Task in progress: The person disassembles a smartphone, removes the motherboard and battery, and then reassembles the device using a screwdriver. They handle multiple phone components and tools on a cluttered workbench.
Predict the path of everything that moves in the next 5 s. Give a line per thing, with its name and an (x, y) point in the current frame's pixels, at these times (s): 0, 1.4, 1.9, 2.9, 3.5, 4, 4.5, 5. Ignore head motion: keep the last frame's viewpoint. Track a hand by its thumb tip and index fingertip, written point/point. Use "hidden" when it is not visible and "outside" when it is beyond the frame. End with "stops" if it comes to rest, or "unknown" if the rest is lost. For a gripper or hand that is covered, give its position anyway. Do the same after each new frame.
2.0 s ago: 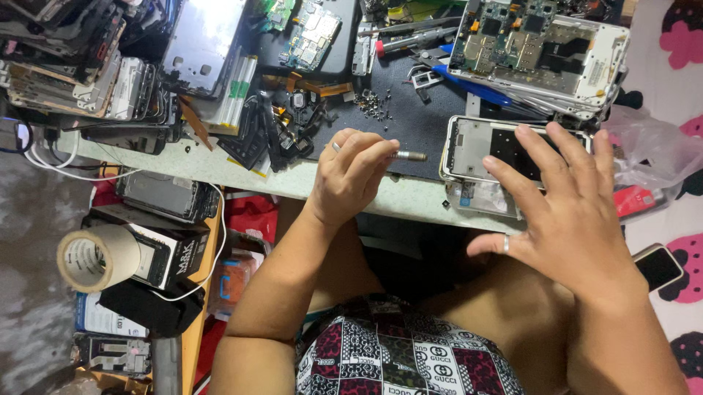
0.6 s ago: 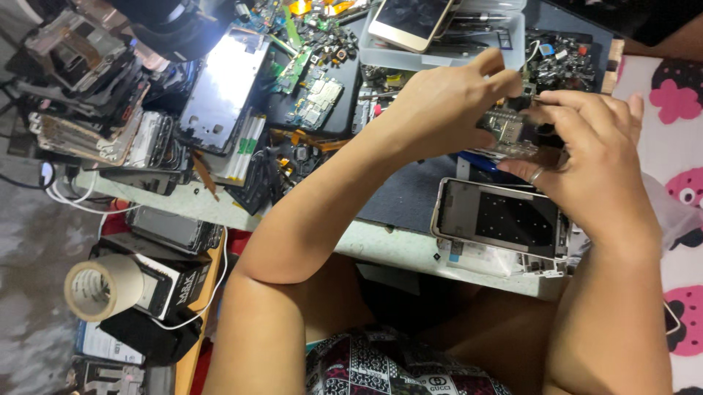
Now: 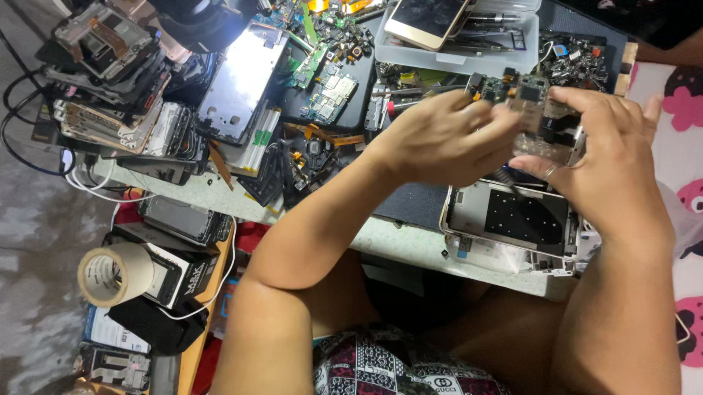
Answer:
phone motherboard with metal shields: (532, 115) (469, 166) (457, 170) (453, 157) (444, 158) (445, 175) (521, 140) (477, 153)
left hand: (500, 140)/(495, 129) (420, 171)/(415, 160) (437, 160)/(435, 132) (420, 163)/(416, 165) (423, 166)/(412, 161) (411, 163)/(403, 154) (370, 111)/(372, 89) (341, 56)/(331, 53)
right hand: (511, 168)/(557, 95) (469, 165)/(475, 127) (464, 169)/(465, 133) (460, 166)/(467, 143) (458, 164)/(467, 157) (457, 181)/(472, 158) (529, 142)/(565, 124) (492, 151)/(506, 115)

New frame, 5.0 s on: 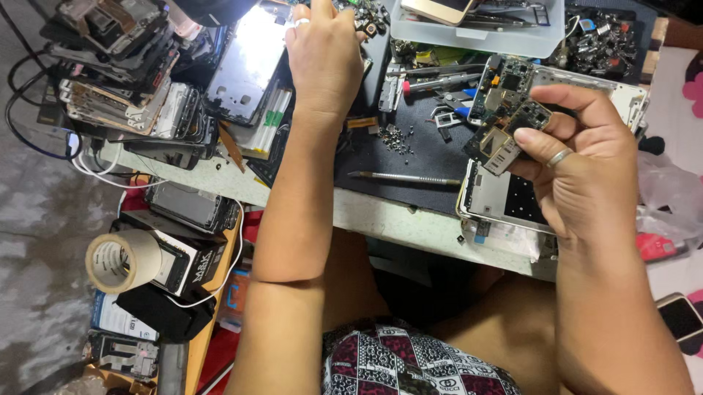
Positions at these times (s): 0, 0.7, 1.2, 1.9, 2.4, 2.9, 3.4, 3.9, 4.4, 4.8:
phone motherboard with metal shields: (507, 134) (513, 127) (514, 125) (515, 127) (521, 124) (515, 132) (565, 114) (536, 125) (503, 133) (501, 138)
left hand: (360, 29)/(350, 25) (490, 123)/(492, 89) (496, 117)/(491, 100) (489, 116)/(484, 109) (479, 114)/(471, 109) (473, 106)/(480, 84) (431, 72)/(432, 58) (436, 85)/(434, 82) (484, 119)/(489, 82) (479, 122)/(480, 65)
right hand: (523, 131)/(541, 92) (514, 129)/(538, 89) (512, 126)/(537, 88) (515, 128)/(536, 94) (520, 123)/(547, 86) (528, 125)/(550, 94) (576, 112)/(606, 85) (542, 118)/(560, 95) (507, 133)/(526, 91) (515, 140)/(526, 103)

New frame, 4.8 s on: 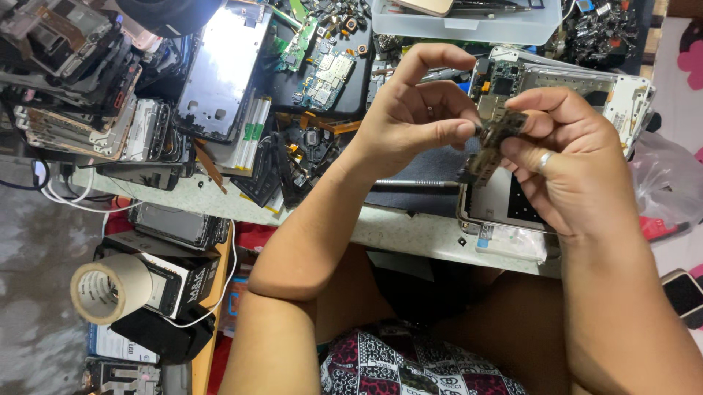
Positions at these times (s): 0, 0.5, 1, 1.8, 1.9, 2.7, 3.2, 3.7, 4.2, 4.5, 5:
phone motherboard with metal shields: (491, 143) (495, 131) (491, 128) (497, 104) (497, 101) (312, 76) (324, 95) stops
phone motherboard with orange flex connector: (500, 81) (500, 81) (500, 81) (500, 81) (500, 81) (500, 81) (456, 143) (463, 130) (507, 100) (429, 128) (306, 171)
white phone midframe with black ribbon cables: (562, 86) (562, 86) (562, 86) (562, 86) (562, 86) (562, 86) (504, 154) (514, 145) (556, 118) (609, 135) (353, 185)
silver craft knife: (409, 183) (409, 183) (409, 183) (409, 183) (409, 183) (409, 183) (409, 183) (342, 187) (390, 175) (385, 178) (249, 176)
left hand: (467, 129)/(464, 67) (348, 28)/(347, 24) (323, 20)/(327, 4) (447, 102)/(458, 82) (451, 114)/(461, 77) (295, 91)/(284, 68) (305, 92)/(303, 76) (420, 207)/(425, 201) (371, 187)/(375, 182) (387, 196)/(378, 171) (312, 192)/(299, 183)
right hand: (506, 143)/(515, 103) (514, 127)/(529, 93) (511, 124)/(538, 108) (525, 125)/(541, 135) (531, 124)/(561, 123) (477, 189)/(486, 158) (494, 176)/(514, 129) (504, 169)/(538, 118) (562, 119)/(600, 90) (624, 104)/(647, 90) (461, 180)/(480, 137)

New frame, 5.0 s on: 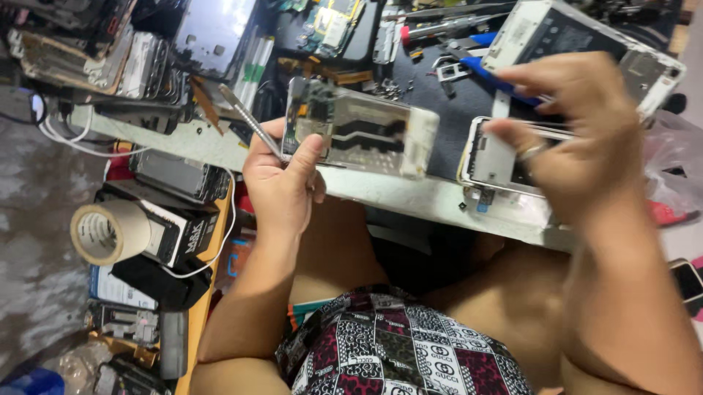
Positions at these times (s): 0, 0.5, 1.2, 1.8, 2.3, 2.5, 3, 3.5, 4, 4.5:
phone motherboard with orange flex connector: (311, 115) (340, 156) (347, 153) (347, 153) (350, 134) (352, 131) (357, 124) stops
white phone midframe with black ribbon cables: (360, 129) (379, 161) (384, 157) (371, 153) (364, 143) (365, 140) stops
silver craft knife: (253, 123) (305, 147) (294, 172) (254, 170) (285, 171) (297, 182) (301, 175) (350, 178) (360, 173) (344, 172)
left hand: (317, 142)/(303, 132) (351, 179)/(318, 141) (326, 171)/(312, 155) (253, 165)/(278, 162) (307, 155)/(297, 143) (317, 157)/(307, 145) (323, 161)/(317, 143) (364, 157)/(360, 142) (366, 161)/(368, 143) (362, 154)/(353, 142)
right hand: (479, 128)/(504, 78) (460, 208)/(454, 148) (408, 211)/(389, 180) (389, 205)/(371, 173) (370, 182)/(365, 148) (370, 181)/(366, 146) (366, 185)/(370, 135) (380, 191)/(377, 146) (379, 194)/(379, 144) (376, 196)/(379, 147)

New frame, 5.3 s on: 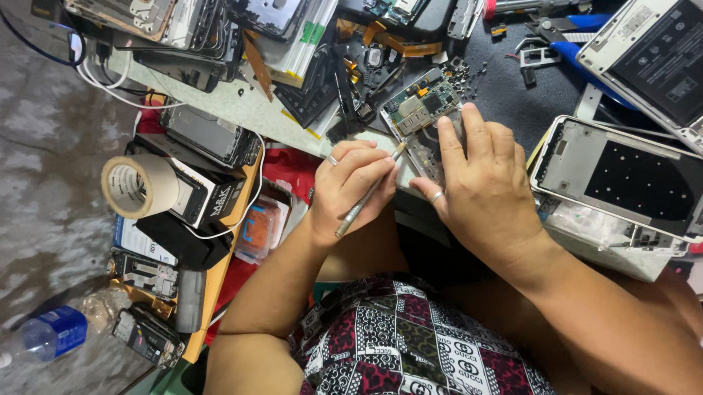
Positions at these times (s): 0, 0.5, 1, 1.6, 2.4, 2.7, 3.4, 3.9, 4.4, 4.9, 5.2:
phone motherboard with orange flex connector: (423, 102) (423, 102) (423, 102) (405, 92) (417, 94) (531, 125) (619, 99) (624, 81) (616, 94) (579, 113) (576, 117)
silver craft knife: (370, 189) (380, 187) (369, 155) (346, 124) (338, 126) (421, 108) (513, 55) (500, 54) (514, 62) (503, 70) (503, 69)
left hand: (394, 170)/(390, 162) (392, 167)/(397, 163) (388, 149)/(390, 135) (385, 113)/(370, 111) (382, 114)/(365, 105) (468, 122)/(459, 104) (557, 91)/(559, 66) (548, 86)/(543, 60) (558, 84)/(559, 64) (543, 100)/(543, 77) (533, 101)/(531, 75)
right hand: (417, 187)/(445, 119) (420, 186)/(441, 117) (419, 185)/(440, 122) (422, 185)/(441, 125) (424, 186)/(452, 110) (538, 133)/(608, 16) (632, 85)/(665, 10) (618, 93)/(684, 0) (603, 105)/(687, 2) (565, 133)/(598, 71) (572, 135)/(585, 76)

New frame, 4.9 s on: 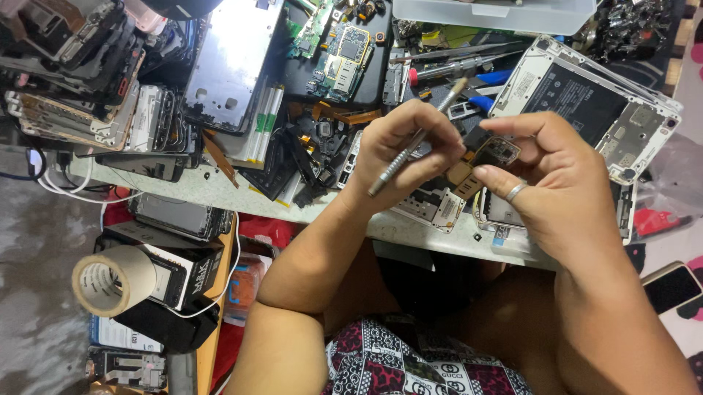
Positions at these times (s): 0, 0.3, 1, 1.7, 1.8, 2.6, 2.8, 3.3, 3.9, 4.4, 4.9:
phone motherboard with orange flex connector: (481, 162) (479, 166) (481, 180) (474, 198) (476, 200) (502, 177) (497, 179) (480, 178) (539, 119) (508, 126) (511, 169)
silver craft knife: (418, 136) (418, 136) (423, 136) (422, 146) (414, 143) (350, 28) (369, 53) (393, 71) (430, 99) (449, 106) (446, 144)
tiny black camera module: hidden hidden hidden hidden hidden hidden hidden hidden (486, 126) (488, 120) (489, 145)
left hand: (453, 155)/(449, 139) (446, 157)/(439, 138) (445, 166)/(435, 146) (438, 182)/(429, 156) (432, 173)/(425, 148) (342, 4)/(353, 1) (374, 33)/(371, 23) unknown
right hand: (478, 176)/(488, 129) (483, 178)/(480, 133) (487, 182)/(478, 140) (487, 202)/(477, 158) (491, 200)/(481, 157) (514, 184)/(517, 136) (512, 186)/(514, 139) (491, 178)/(499, 126) (525, 149)/(517, 142) (517, 147)/(525, 131) (513, 163)/(541, 153)

